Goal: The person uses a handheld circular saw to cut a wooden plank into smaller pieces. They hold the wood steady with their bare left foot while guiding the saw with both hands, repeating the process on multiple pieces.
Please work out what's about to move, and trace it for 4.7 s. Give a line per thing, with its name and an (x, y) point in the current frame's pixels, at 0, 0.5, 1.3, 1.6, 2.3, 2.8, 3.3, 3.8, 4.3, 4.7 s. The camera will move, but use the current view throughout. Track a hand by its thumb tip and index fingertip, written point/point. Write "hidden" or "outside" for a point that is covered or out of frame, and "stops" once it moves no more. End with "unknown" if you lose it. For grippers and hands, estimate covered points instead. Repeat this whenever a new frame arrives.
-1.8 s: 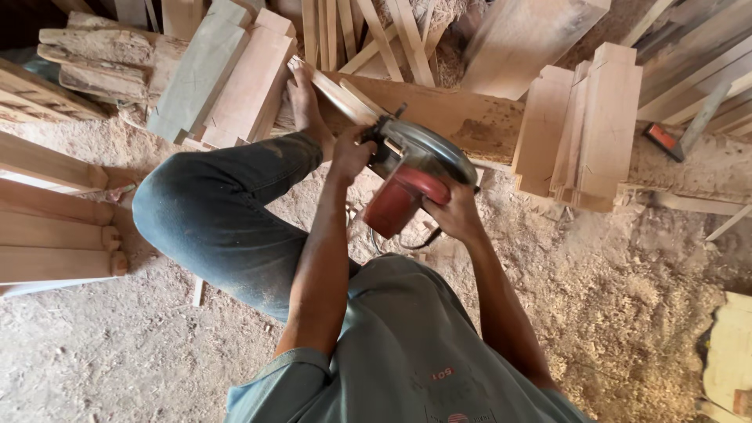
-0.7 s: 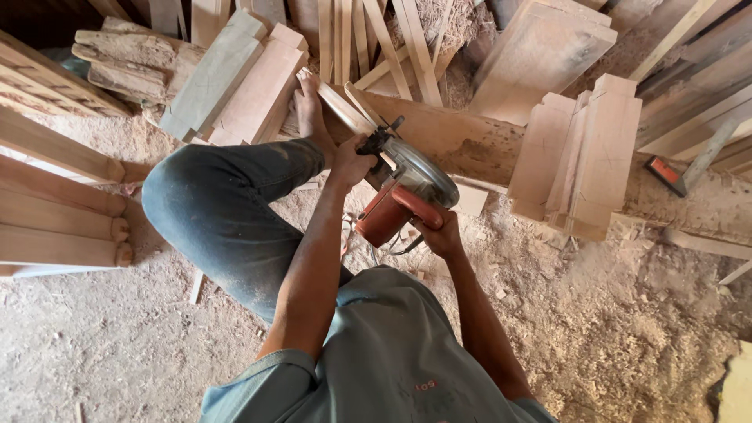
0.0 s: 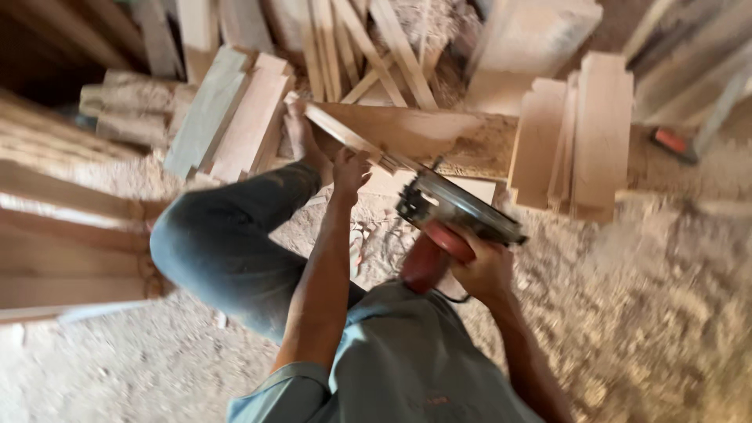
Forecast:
red and silver circular saw: (451, 226) (473, 263) (486, 302) (479, 307) (475, 319) (471, 322) (470, 322) (474, 323) (483, 337) (474, 341)
pale plank with slotted ends: (341, 133) (337, 127) (410, 85) (431, 102) (437, 131) (461, 97) (488, 78) (497, 93) (568, 154) (577, 148)
left hand: (372, 147)/(358, 145) (355, 126)/(357, 129) (384, 90)/(420, 76) (406, 95)/(431, 113) (420, 114)/(434, 126) (430, 89)/(454, 114) (447, 80)/(470, 115) (459, 94)/(504, 86) (518, 181)/(531, 150) (508, 175)/(522, 142)
right hand: (450, 251)/(450, 221) (452, 290)/(448, 261) (459, 322)/(463, 294) (452, 330)/(456, 303) (443, 342)/(455, 306) (445, 335)/(456, 308) (442, 337)/(456, 307) (448, 336)/(457, 306) (458, 347)/(476, 316) (451, 349)/(470, 319)

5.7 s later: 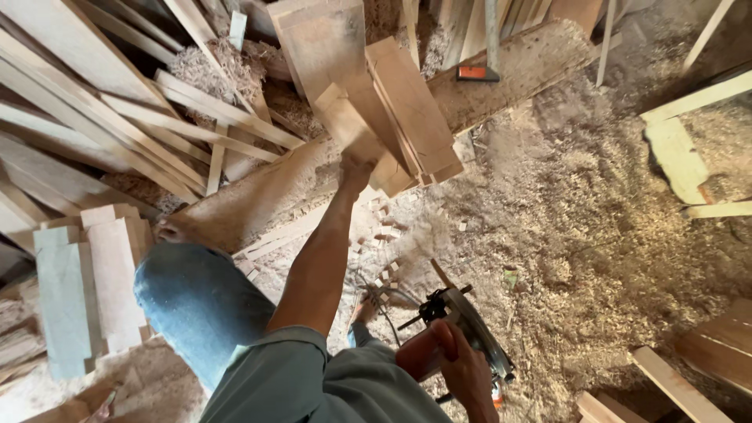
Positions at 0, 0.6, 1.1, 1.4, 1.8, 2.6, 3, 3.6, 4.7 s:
red and silver circular saw: (452, 336) (461, 320) (451, 273) (440, 263) (446, 258) (439, 251) (394, 250) (339, 227) (344, 209)
pinkish plank with notched ends: (115, 277) (115, 277) (115, 277) (104, 280) (109, 278) (200, 231) (210, 234) (195, 236) (195, 236)
left hand: (377, 157)/(354, 149) (367, 151)/(345, 128) (150, 247)/(101, 253) (161, 270)/(117, 284) (141, 275)/(116, 289) (265, 196)/(271, 203) (260, 200)/(264, 202) (294, 220)/(279, 202) (299, 207)/(287, 191)
right hand: (441, 353)/(446, 321) (455, 340)/(457, 306) (449, 295)/(441, 262) (442, 285)/(430, 255) (447, 276)/(438, 244) (444, 270)/(433, 244) (411, 269)/(403, 247) (353, 247)/(341, 225) (367, 225)/(357, 213)

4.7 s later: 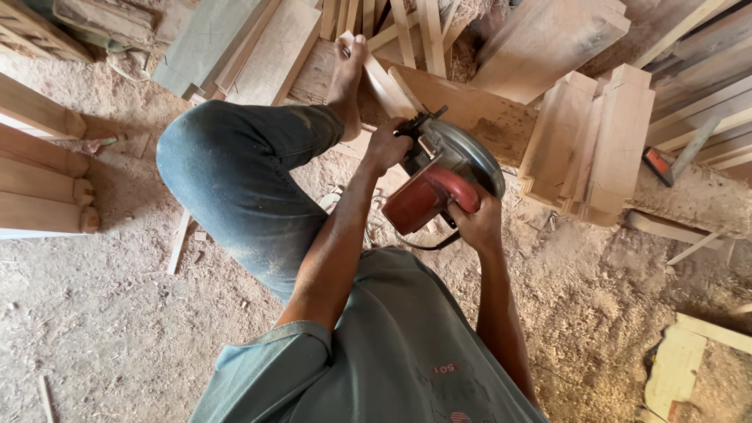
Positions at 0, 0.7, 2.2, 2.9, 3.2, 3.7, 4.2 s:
red and silver circular saw: (442, 176) (440, 171) (421, 178) (414, 175) (411, 175) (410, 165) (455, 211)
left hand: (407, 142)/(407, 121) (409, 135)/(406, 114) (389, 140)/(392, 120) (385, 140)/(382, 113) (383, 142)/(378, 111) (392, 136)/(382, 99) (397, 110)/(378, 109)
right hand: (453, 204)/(453, 189) (447, 198)/(452, 183) (426, 204)/(431, 190) (419, 205)/(422, 193) (416, 199)/(418, 190) (408, 185)/(410, 177) (447, 233)/(457, 219)

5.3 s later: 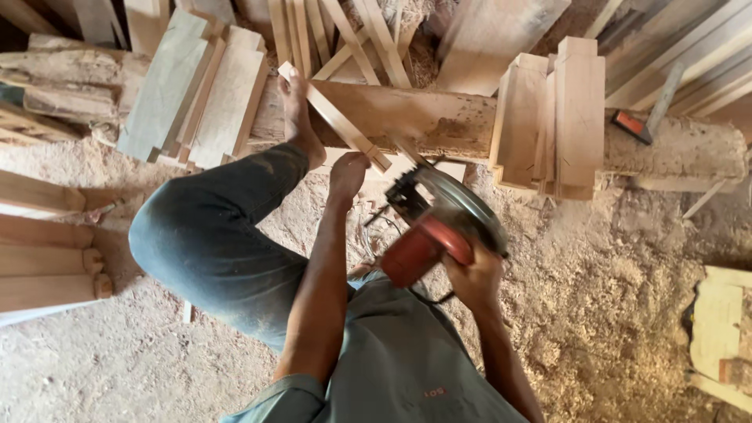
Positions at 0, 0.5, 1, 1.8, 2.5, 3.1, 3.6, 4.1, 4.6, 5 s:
red and silver circular saw: (442, 223) (424, 197) (424, 186) (412, 168) (420, 180) (403, 178) (399, 183) (394, 188) (429, 206) (465, 237)
left hand: (364, 161)/(366, 158) (382, 168)/(376, 146) (382, 157)/(382, 141) (371, 141)/(371, 125) (379, 153)/(378, 138) (364, 150)/(362, 133) (360, 156)/(358, 140) (362, 161)/(352, 140) (359, 145)/(351, 143) (348, 121)/(357, 119)
right hand: (447, 250)/(455, 230) (434, 221)/(432, 200) (431, 212)/(433, 190) (420, 192)/(421, 175) (427, 204)/(430, 186) (415, 208)/(416, 189) (407, 215)/(412, 196) (402, 215)/(404, 204) (429, 232)/(436, 205) (449, 258)/(450, 232)

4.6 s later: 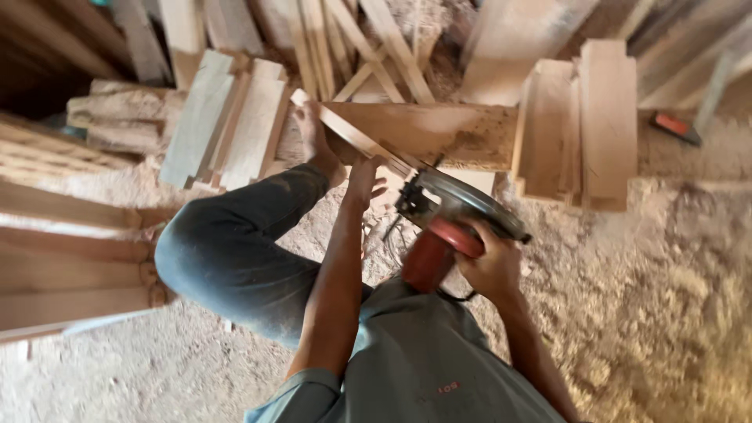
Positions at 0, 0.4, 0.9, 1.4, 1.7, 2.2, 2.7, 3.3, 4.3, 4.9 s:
red and silver circular saw: (454, 221) (494, 252) (490, 244) (496, 246) (498, 243) (499, 245) (496, 242) (493, 247) (443, 200) (445, 188)
pinkish plank with notched ends: (350, 134) (361, 129) (375, 120) (376, 95) (377, 86) (383, 84) (377, 75) (359, 141) (349, 135) (349, 135)
left hand: (385, 161)/(378, 158) (372, 139)/(382, 136) (352, 131)/(382, 100) (338, 106)/(377, 86) (337, 97)/(379, 73) (342, 84)/(386, 51) (398, 77)/(401, 59) (377, 151)/(382, 138) (398, 175)/(394, 156) (405, 161)/(406, 148)
right hand: (455, 247)/(460, 220) (478, 274)/(478, 247) (471, 266)/(469, 242) (473, 262)/(472, 237) (475, 262)/(475, 235) (473, 260)/(474, 235) (475, 264)/(477, 233) (487, 270)/(486, 241) (450, 226)/(451, 204) (456, 212)/(455, 193)

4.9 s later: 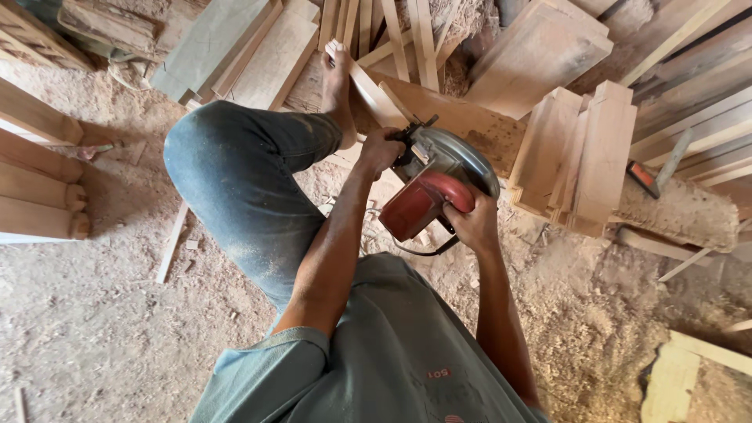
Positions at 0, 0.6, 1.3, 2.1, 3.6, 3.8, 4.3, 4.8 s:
red and silver circular saw: (438, 180) (433, 166) (437, 183) (419, 190) (487, 264) (487, 261) (421, 204) (428, 185)
left hand: (404, 145)/(407, 133) (401, 132)/(402, 121) (399, 152)/(401, 140) (387, 158)/(383, 142) (370, 146)/(394, 142) (377, 148)/(391, 154) (386, 164)/(381, 145) (393, 153)/(392, 133)
right hand: (446, 204)/(450, 186) (442, 192)/(444, 171) (438, 206)/(445, 183) (424, 218)/(429, 202) (467, 286)/(474, 260) (470, 286)/(476, 260) (424, 227)/(433, 208) (434, 211)/(440, 194)

